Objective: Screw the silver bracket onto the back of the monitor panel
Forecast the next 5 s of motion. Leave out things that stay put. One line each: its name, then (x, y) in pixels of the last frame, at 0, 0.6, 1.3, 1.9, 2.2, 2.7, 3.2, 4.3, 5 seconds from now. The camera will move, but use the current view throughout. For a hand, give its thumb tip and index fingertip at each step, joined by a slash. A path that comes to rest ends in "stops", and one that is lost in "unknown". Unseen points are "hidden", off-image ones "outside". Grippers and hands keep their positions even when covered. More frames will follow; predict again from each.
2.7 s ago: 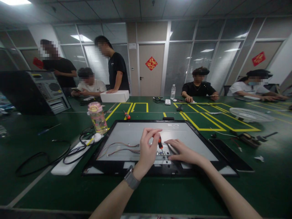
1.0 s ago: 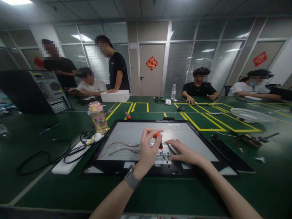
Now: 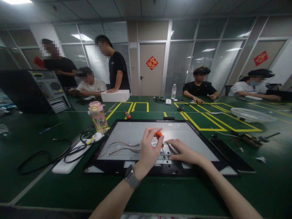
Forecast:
left hand: (161, 136)/(163, 129) (163, 139)/(166, 131) (161, 137)/(164, 131) (161, 137)/(165, 130) (162, 138)/(166, 131) (161, 137)/(165, 131) (161, 137)/(165, 128) (159, 135)/(161, 124) (161, 138)/(166, 131)

